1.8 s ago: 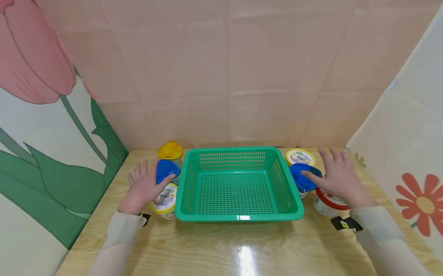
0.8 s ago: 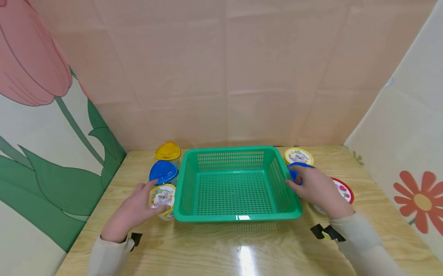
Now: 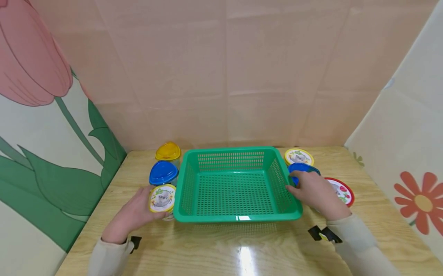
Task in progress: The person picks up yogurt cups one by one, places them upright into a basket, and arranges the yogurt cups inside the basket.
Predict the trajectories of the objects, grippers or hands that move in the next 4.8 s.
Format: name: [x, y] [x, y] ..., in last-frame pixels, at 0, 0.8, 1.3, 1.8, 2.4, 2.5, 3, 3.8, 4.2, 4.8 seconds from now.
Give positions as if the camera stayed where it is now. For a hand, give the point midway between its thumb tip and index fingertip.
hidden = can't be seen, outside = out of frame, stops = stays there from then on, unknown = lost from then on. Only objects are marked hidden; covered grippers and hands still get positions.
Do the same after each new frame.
round yogurt cup with yellow-rimmed koala lid: [163, 202] [164, 203] [162, 205] [162, 206] [159, 206] [158, 205] [154, 201] [154, 191] [153, 187] [156, 183]
left hand: [170, 201] [172, 203] [171, 204] [170, 205] [166, 204] [165, 204] [160, 200] [159, 189] [159, 186] [162, 182]

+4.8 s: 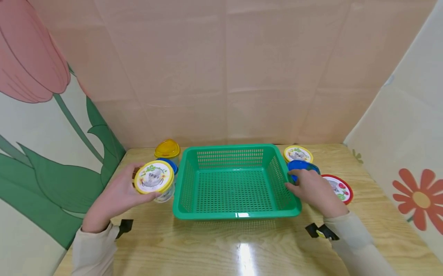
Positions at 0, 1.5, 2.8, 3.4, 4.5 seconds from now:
round yogurt cup with yellow-rimmed koala lid: [156, 181] [169, 173] [184, 163] [189, 162] [198, 163]
left hand: [161, 180] [175, 171] [190, 162] [195, 159] [204, 159]

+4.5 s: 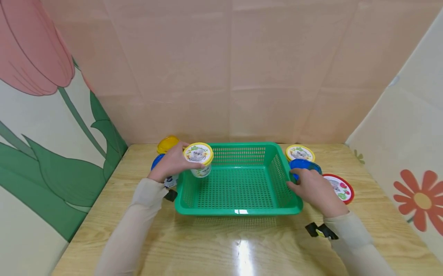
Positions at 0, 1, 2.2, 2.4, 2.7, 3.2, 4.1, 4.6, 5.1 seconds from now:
round yogurt cup with yellow-rimmed koala lid: [199, 159] [203, 162] [210, 164] stops
left hand: [206, 156] [209, 158] [219, 159] [219, 159] [219, 160] [218, 163] [214, 165] stops

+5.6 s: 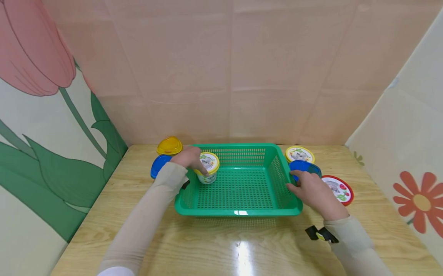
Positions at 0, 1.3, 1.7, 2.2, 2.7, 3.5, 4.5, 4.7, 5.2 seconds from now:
left hand: [213, 166] [201, 154] [184, 158] [173, 165] stops

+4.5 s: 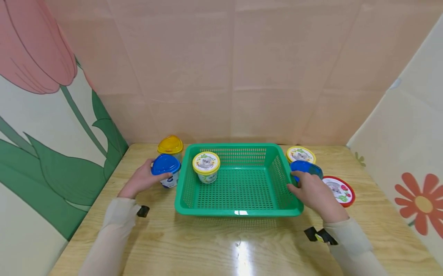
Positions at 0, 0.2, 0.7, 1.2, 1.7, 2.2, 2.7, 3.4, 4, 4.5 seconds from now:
yogurt cup with triangular blue lid: [167, 170] [167, 170] [167, 170] [166, 171] [165, 170] [163, 168] [161, 166] [161, 165] [160, 162] [162, 158]
left hand: [170, 166] [171, 166] [171, 165] [170, 166] [168, 166] [166, 164] [164, 162] [164, 161] [163, 158] [164, 155]

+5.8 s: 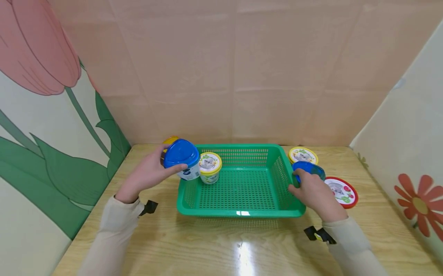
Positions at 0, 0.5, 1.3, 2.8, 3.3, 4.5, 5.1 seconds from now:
yogurt cup with triangular blue lid: [184, 159] [191, 164] [197, 173] [207, 183] [206, 185] stops
left hand: [186, 156] [194, 162] [201, 169] [212, 179] [212, 182] stops

